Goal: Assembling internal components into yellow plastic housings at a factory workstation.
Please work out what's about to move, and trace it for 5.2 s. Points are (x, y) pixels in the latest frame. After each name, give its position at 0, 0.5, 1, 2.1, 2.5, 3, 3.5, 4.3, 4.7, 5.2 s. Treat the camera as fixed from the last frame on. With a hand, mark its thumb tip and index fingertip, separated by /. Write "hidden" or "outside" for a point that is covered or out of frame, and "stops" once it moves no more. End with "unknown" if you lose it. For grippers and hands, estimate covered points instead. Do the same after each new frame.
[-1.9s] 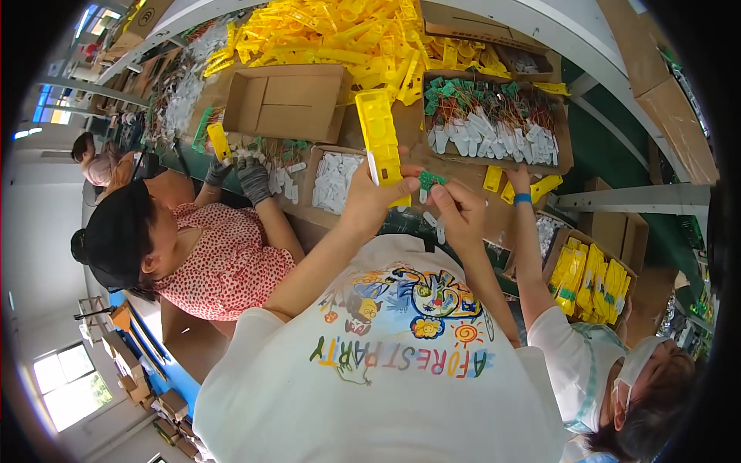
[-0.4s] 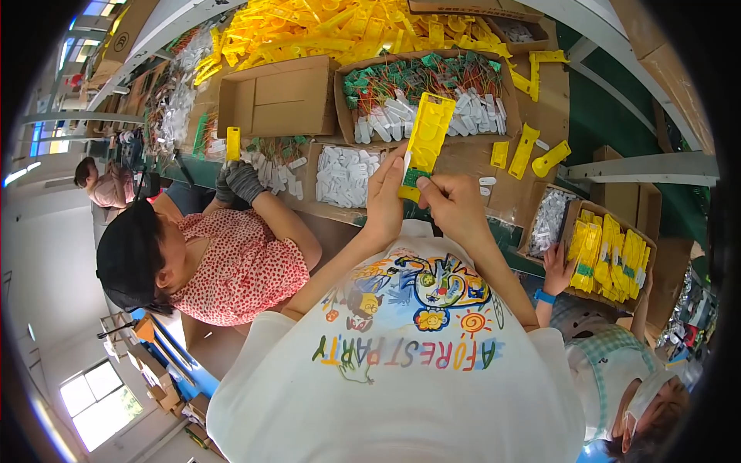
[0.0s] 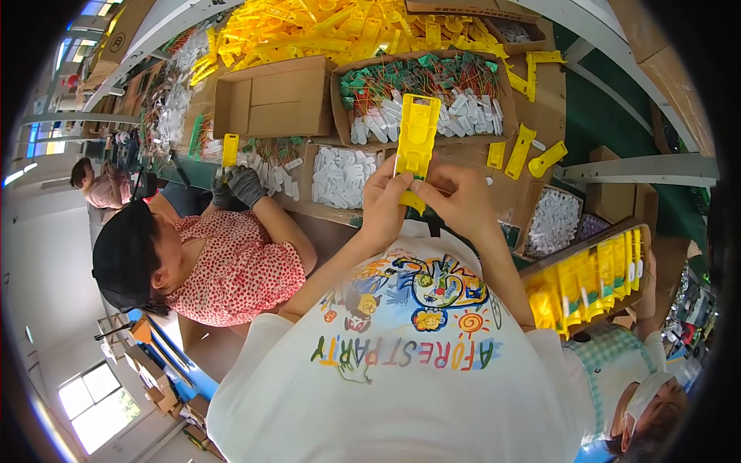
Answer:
yellow plastic housing: (415, 148) (426, 155) (392, 146) (409, 166) (394, 166) (292, 100) (241, 109) stops
green circuit board with wired white tab: (415, 179) (420, 183) (393, 169) (382, 186) (379, 191) (294, 117) hidden hidden hidden hidden
yellow plastic housing: hidden hidden hidden hidden hidden hidden (369, 113) (377, 181) (381, 174) (367, 160)
small white plastic switch: hidden hidden hidden hidden hidden hidden hidden (409, 178) (385, 184) (366, 170)
left hand: (410, 176)/(418, 150) (415, 176)/(432, 159) (390, 164)/(394, 148) (403, 200)/(390, 181) (387, 201)/(380, 182) (310, 113)/(299, 108) (338, 106)/(332, 70) (365, 176)/(392, 183) (365, 169)/(396, 177) (353, 157)/(384, 166)
right hand: (420, 189)/(431, 199) (421, 189)/(418, 185) (495, 135)/(464, 131) (416, 112)/(424, 136) (378, 113)/(386, 154) (336, 38)/(343, 41) (368, 91)/(371, 98) (406, 180)/(411, 182) (383, 188)/(388, 192) (364, 174)/(373, 179)

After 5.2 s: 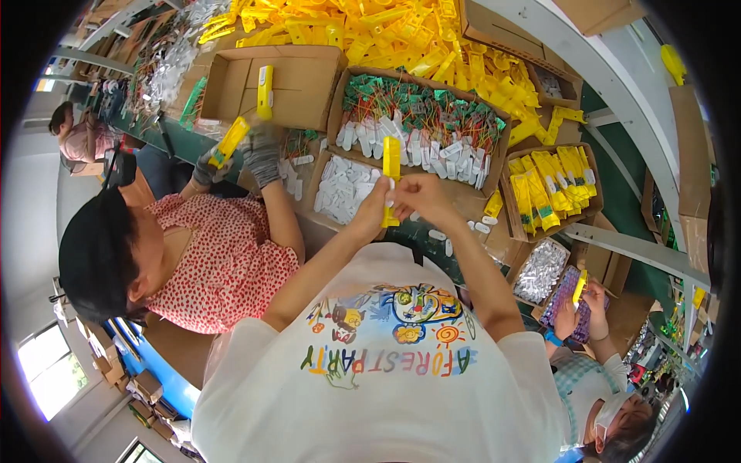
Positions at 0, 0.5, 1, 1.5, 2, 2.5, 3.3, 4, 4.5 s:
yellow plastic housing: (391, 181) (364, 164) (400, 121) (385, 135) (426, 141) (441, 151) (428, 150) (434, 151) (446, 161)
small white plastic switch: (390, 191) (360, 174) (407, 166) (406, 184) hidden hidden hidden hidden hidden
green circuit board with wired white tab: hidden (464, 106) (455, 167) (448, 173) (443, 179) (446, 192) (429, 188) (438, 189) (448, 197)
left hand: (381, 176)/(404, 188) (375, 169)/(380, 168) (444, 172)/(429, 143) (436, 174)/(422, 146) (416, 149)/(446, 149) (431, 162)/(448, 143) (414, 163)/(428, 150) (437, 178)/(443, 151) (448, 188)/(461, 169)
right hand: (389, 195)/(394, 200) (471, 103)/(470, 103) (466, 175)/(458, 175) (452, 176)/(454, 193) (454, 187)/(458, 193) (448, 197)/(457, 210) (439, 192)/(443, 206) (450, 197)/(454, 198) (449, 203)/(449, 198)

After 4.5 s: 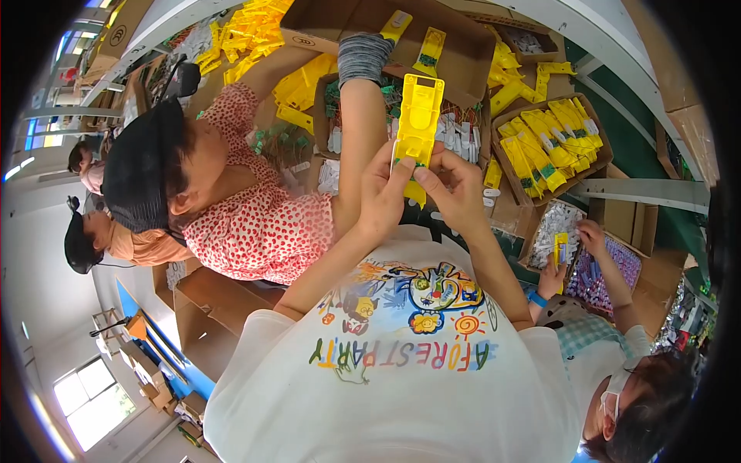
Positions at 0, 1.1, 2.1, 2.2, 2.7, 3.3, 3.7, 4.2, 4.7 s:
yellow plastic housing: (416, 137) (404, 146) (428, 150) (424, 148) (438, 174) (424, 129) (344, 47) stops
small white plastic switch: hidden (391, 153) (418, 173) (416, 172) (422, 200) (427, 161) hidden hidden hidden
yellow plastic housing: hidden hidden hidden hidden hidden hidden hidden (280, 90) (409, 196)
small white plastic switch: hidden hidden hidden hidden hidden hidden hidden (440, 217) (414, 208)
left hand: (409, 159)/(421, 139) (382, 146)/(406, 139) (440, 184)/(434, 162) (437, 183)/(430, 160) (441, 213)/(442, 189) (439, 175)/(438, 158) (305, 76)/(292, 76) (295, 108)/(279, 104) (401, 193)/(418, 199)
right hand: (418, 174)/(420, 170) (522, 179)/(480, 169) (460, 118)/(465, 115) (447, 129)/(447, 119) (456, 123)/(438, 109) (454, 94)/(426, 119) (442, 134)/(436, 134) (441, 219)/(442, 211) (416, 204)/(415, 205)

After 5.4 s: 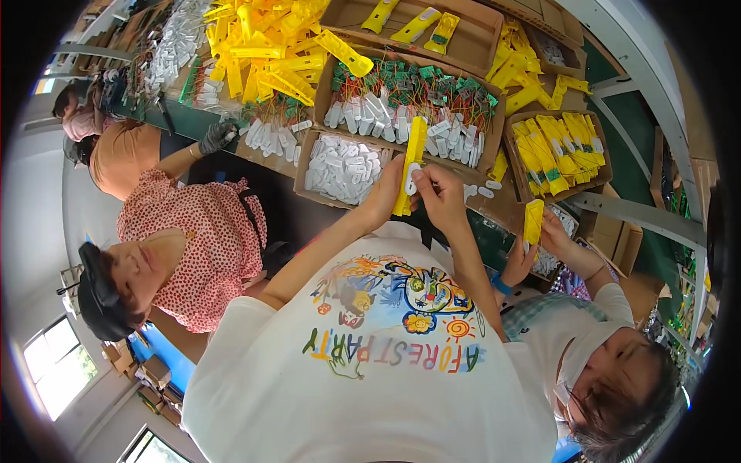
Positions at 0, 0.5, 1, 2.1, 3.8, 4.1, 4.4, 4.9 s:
yellow plastic housing: (411, 166) (382, 147) (376, 138) (354, 80) (421, 98) (433, 106) (435, 109) (439, 113)
small white plastic switch: (412, 178) (374, 157) (367, 147) (367, 125) (409, 113) hidden hidden hidden
green circuit board with wired white tab: hidden hidden (452, 80) (409, 104) (441, 123) (434, 136) (438, 137) (430, 143)
left hand: (399, 156)/(420, 175) (370, 139)/(397, 148) (391, 146)/(392, 145) (397, 108)/(370, 84) (402, 94)/(431, 95) (413, 107)/(443, 96) unknown
right hand: (416, 174)/(414, 186) (437, 82)/(440, 88) (455, 82)/(461, 81) (421, 108)/(423, 109) (449, 130)/(451, 140) (443, 143)/(451, 147) (445, 145)/(453, 149) (440, 147)/(449, 156)

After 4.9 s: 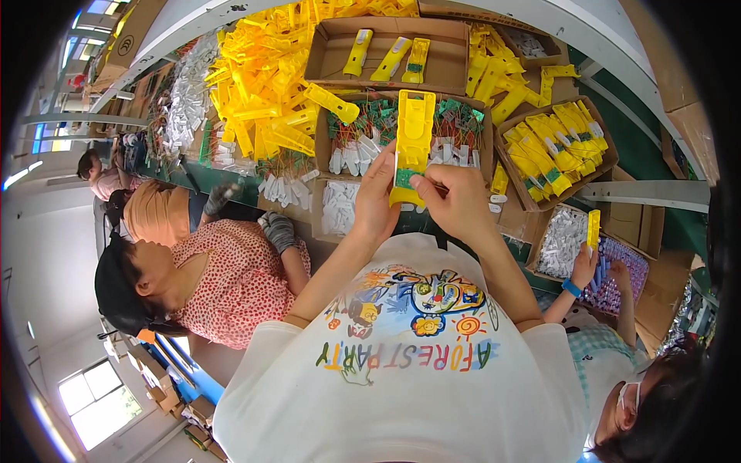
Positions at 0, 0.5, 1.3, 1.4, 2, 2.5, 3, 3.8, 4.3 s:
yellow plastic housing: (412, 147) (411, 148) (417, 153) (417, 154) (417, 157) (373, 162) (398, 171) (417, 162) (424, 174)
small white plastic switch: hidden (395, 162) hidden hidden hidden (367, 166) (388, 184) (415, 190) (414, 198)
green circuit board with wired white tab: (408, 178) (410, 181) (411, 182) (411, 183) (415, 180) (381, 182) (399, 192) hidden hidden
left hand: (387, 154)/(405, 136) (400, 168)/(406, 143) (412, 177)/(424, 152) (409, 180)/(419, 155) (395, 163)/(414, 149) (378, 168)/(387, 162) (413, 191)/(412, 177) (422, 195)/(409, 168) (421, 203)/(422, 179)
right hand: (417, 180)/(428, 186) (414, 181)/(425, 191) (416, 191)/(419, 184) (414, 192)/(416, 182) (420, 177)/(420, 178) (478, 144)/(445, 140) (465, 115)/(467, 110) (443, 123)/(439, 115) (444, 119)/(428, 157)

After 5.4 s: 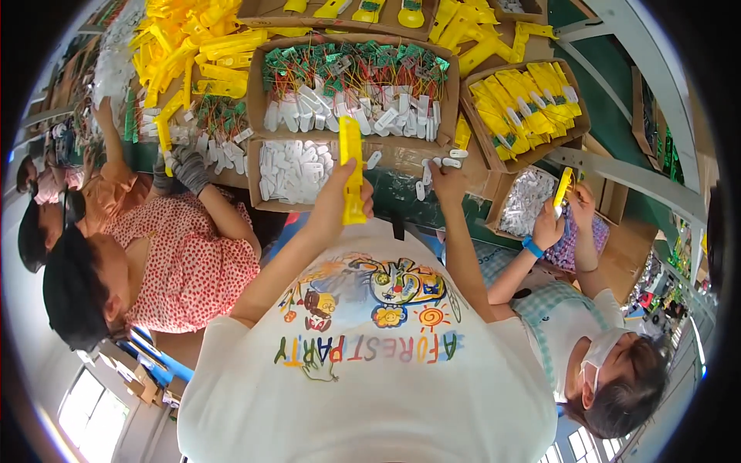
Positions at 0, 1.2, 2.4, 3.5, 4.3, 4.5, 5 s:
yellow plastic housing: (351, 169) (383, 161) (380, 102) (394, 108) (381, 110) (377, 111) (382, 118)
small white plastic switch: (435, 164) (387, 172) (370, 151) hidden hidden (356, 133) hidden
green circuit board with wired white tab: hidden hidden (427, 158) (386, 160) (378, 155) stops
left hand: (352, 161)/(366, 170) (372, 157)/(394, 169) (419, 161)/(397, 118) (360, 129)/(393, 104) (348, 137)/(361, 105) (343, 142)/(352, 110) (371, 158)/(373, 119)
right hand: (433, 162)/(438, 174) (388, 181)/(394, 190) (442, 157)/(439, 162) (390, 168)/(407, 177) (389, 160)/(399, 170) (388, 160)/(394, 169) (391, 167)/(392, 167)

